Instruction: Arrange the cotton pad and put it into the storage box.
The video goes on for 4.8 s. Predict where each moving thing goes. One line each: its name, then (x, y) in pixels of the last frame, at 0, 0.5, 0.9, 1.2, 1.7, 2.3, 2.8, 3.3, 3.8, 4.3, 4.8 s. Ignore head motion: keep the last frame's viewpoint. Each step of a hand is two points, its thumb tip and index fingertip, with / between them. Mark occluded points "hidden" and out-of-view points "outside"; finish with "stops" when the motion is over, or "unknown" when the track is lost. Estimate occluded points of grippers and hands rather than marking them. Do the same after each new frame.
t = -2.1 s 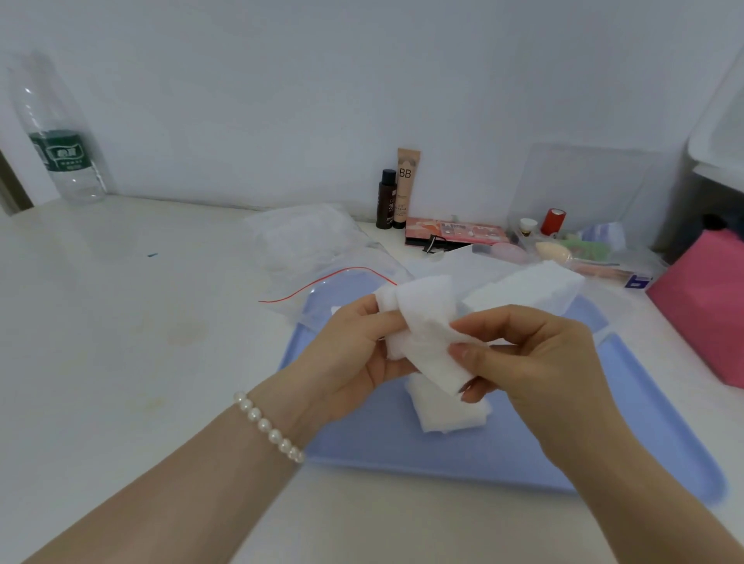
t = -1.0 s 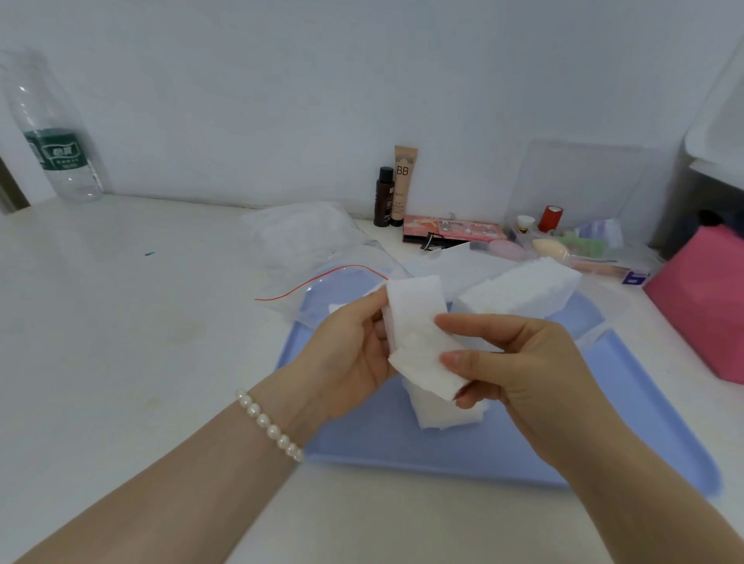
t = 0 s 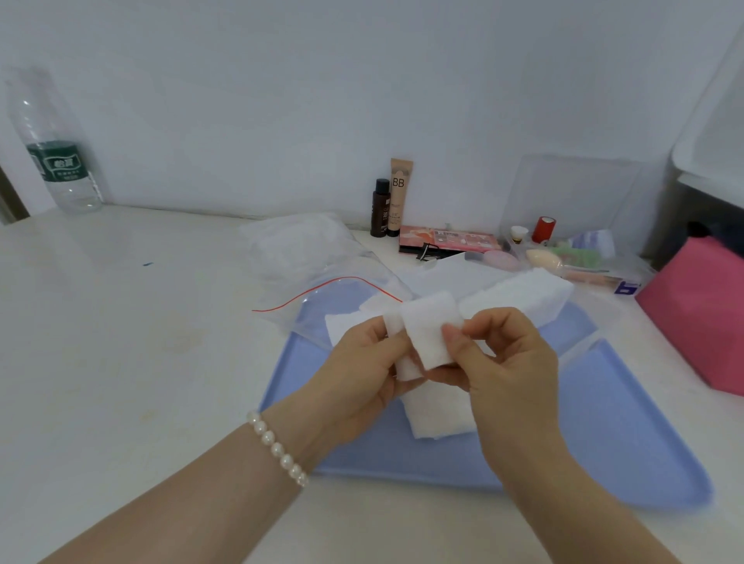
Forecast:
stack of white cotton pads: (418, 337) (424, 341) (408, 347) (327, 378) (319, 367) (318, 365) (407, 328) (431, 352) (448, 383) (455, 391) (448, 371)
few loose white cotton pads: (355, 320) (355, 320) (355, 320) (355, 320) (338, 320) (405, 343) (486, 314) (498, 320) (496, 346) (492, 347) (520, 335)
left hand: (423, 334)/(438, 325) (411, 309)/(452, 325) (423, 340)/(432, 336) (345, 372)/(346, 363) (334, 359)/(341, 350) (338, 353)/(342, 346) (426, 318)/(430, 311) (448, 355)/(466, 340) (455, 337)/(469, 352) (486, 439)/(483, 385) (474, 388)/(482, 362)
right hand: (441, 328)/(460, 340) (438, 335)/(451, 346) (442, 345)/(447, 348) (412, 371)/(380, 369) (344, 319)/(350, 290) (422, 332)/(391, 314) (455, 324)/(466, 286) (480, 324)/(484, 283) (442, 357)/(468, 325) (441, 365)/(458, 338) (491, 306)/(512, 310)

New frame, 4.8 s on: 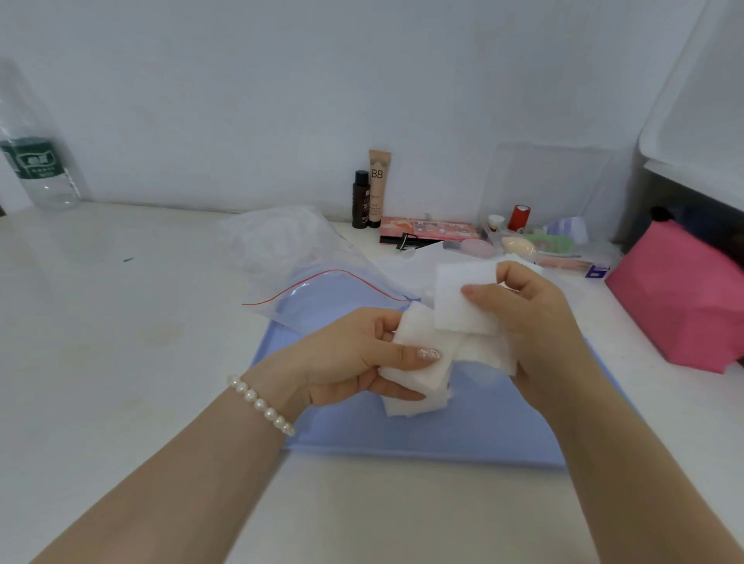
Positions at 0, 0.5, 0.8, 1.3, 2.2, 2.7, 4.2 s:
stack of white cotton pads: (416, 351) (401, 318) (404, 312) (419, 318) (419, 336) (426, 344) (512, 314)
few loose white cotton pads: (471, 312) (453, 308) (433, 323) (430, 343) (426, 330) (430, 338) hidden
left hand: (439, 366)/(449, 342) (432, 328)/(429, 307) (423, 353)/(435, 303) (442, 316)/(451, 302) (418, 312)/(428, 309) (406, 288)/(434, 311) (475, 346)/(458, 337)
right hand: (455, 289)/(472, 292) (461, 274)/(448, 290) (429, 288)/(431, 309) (421, 297)/(430, 317) (425, 328)/(418, 320) (429, 329)/(414, 315) (490, 302)/(503, 270)

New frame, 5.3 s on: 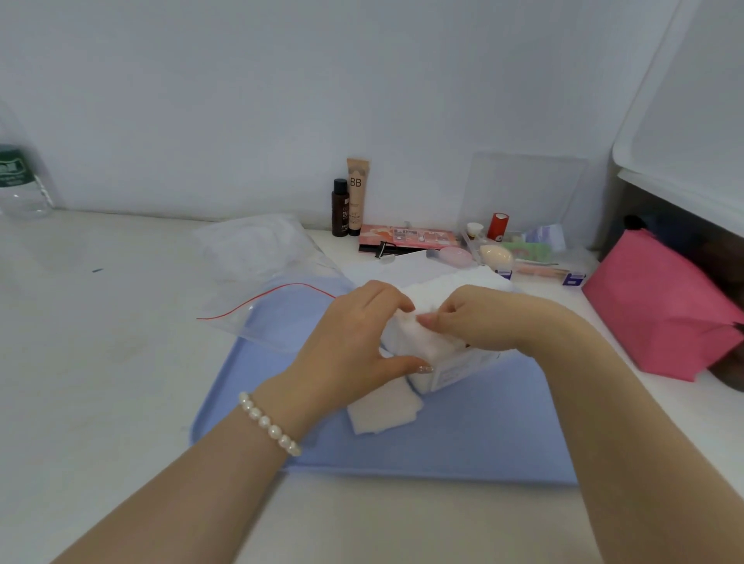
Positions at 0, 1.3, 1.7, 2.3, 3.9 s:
small pile of white cotton pads: (385, 408) (389, 304) (383, 317) (391, 305) (210, 252)
left hand: (434, 363)/(410, 313) (385, 310)/(396, 275) (398, 302)/(408, 289) (374, 294)/(402, 282) (208, 230)/(219, 225)
right hand: (412, 312)/(454, 339) (398, 276)/(383, 246) (395, 311)/(391, 271) (381, 264)/(397, 264) (335, 321)/(314, 318)

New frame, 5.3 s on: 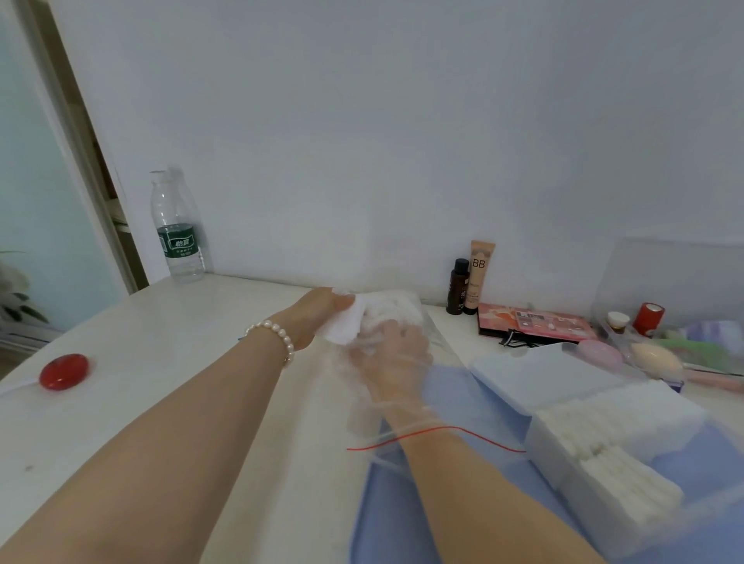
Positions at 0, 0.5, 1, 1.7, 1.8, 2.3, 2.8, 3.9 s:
small pile of white cotton pads: (343, 319) (347, 323) (346, 322) (516, 366) (523, 381) (473, 370) (480, 391) (521, 421)
handful of white cotton pads: (389, 323) (398, 342) (409, 366) (695, 445) (678, 439) (593, 488) outside outside
clear zip bag with red seal: (398, 366) (401, 363) (399, 361) (407, 386) stops
left hand: (351, 300)/(359, 305) (352, 305)/(360, 313) (351, 300)/(356, 303) (524, 346)/(525, 337) (538, 370)/(543, 355) (472, 351)/(480, 328) (489, 373)/(497, 354) (534, 404)/(543, 381)

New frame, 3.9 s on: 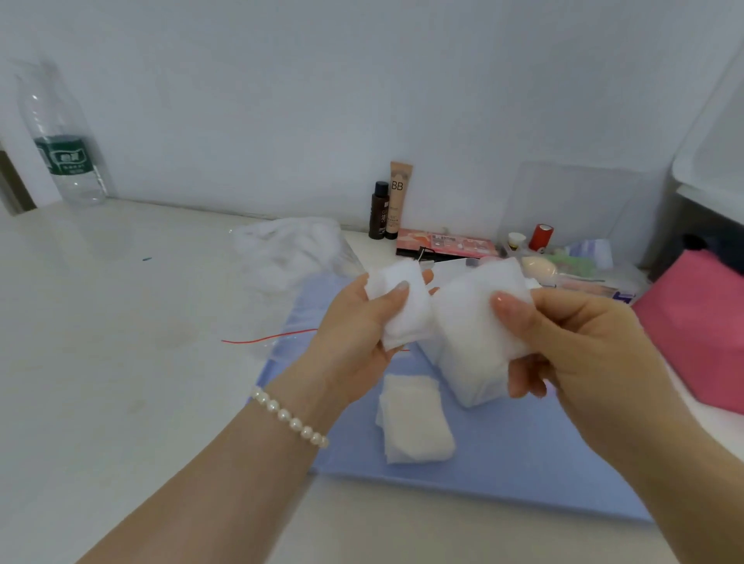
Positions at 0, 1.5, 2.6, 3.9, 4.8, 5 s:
small pile of white cotton pads: (401, 302) (387, 296) (392, 304) (428, 331) (402, 311) (425, 324)
handful of white cotton pads: (415, 419) (412, 418) (420, 405) (417, 415) (431, 438) (468, 368)
left hand: (411, 286)/(423, 267) (396, 271)/(414, 265) (403, 282)/(420, 276) (449, 307)/(467, 314) (417, 334)/(437, 297) (443, 360)/(452, 321)
right hand: (499, 299)/(485, 333) (399, 430)/(446, 431) (425, 422)/(454, 399) (439, 322)/(481, 347) (444, 437)/(422, 394) (485, 384)/(487, 295)

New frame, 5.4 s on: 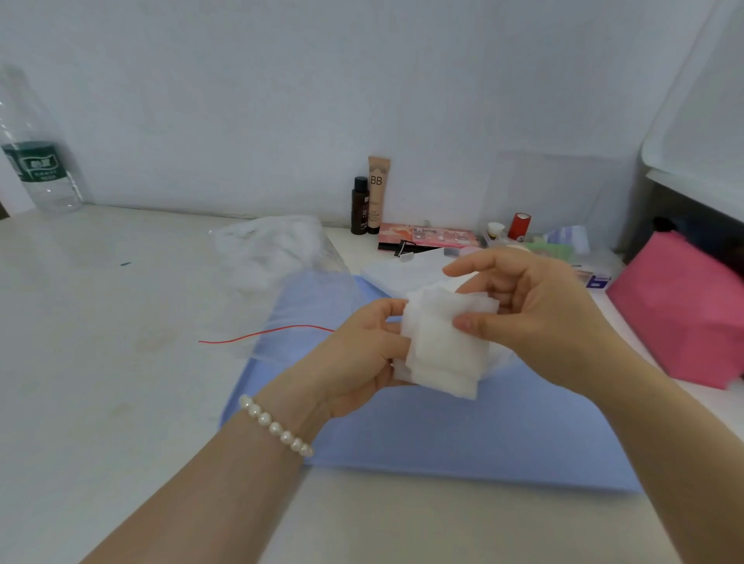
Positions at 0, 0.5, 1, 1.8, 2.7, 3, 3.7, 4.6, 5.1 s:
small pile of white cotton pads: (416, 337) (435, 344) (432, 332) (438, 341) (509, 297) (485, 297) (485, 321) (497, 323) (497, 323)
handful of white cotton pads: (449, 345) (449, 339) (437, 329) (446, 340) hidden hidden hidden hidden hidden
left hand: (423, 351)/(436, 318) (457, 364)/(449, 320) (434, 332)/(437, 307) (452, 367)/(438, 300) (500, 325)/(496, 326) (496, 328)/(487, 328) (495, 334)/(477, 333) (549, 352)/(519, 285) (265, 326)/(263, 258)
right hand: (451, 321)/(445, 278) (446, 314)/(444, 280) (511, 256)/(514, 238) (438, 317)/(456, 255) (511, 290)/(529, 271) (502, 300)/(507, 281) (496, 318)/(541, 313) (542, 290)/(549, 311) (349, 370)/(342, 374)

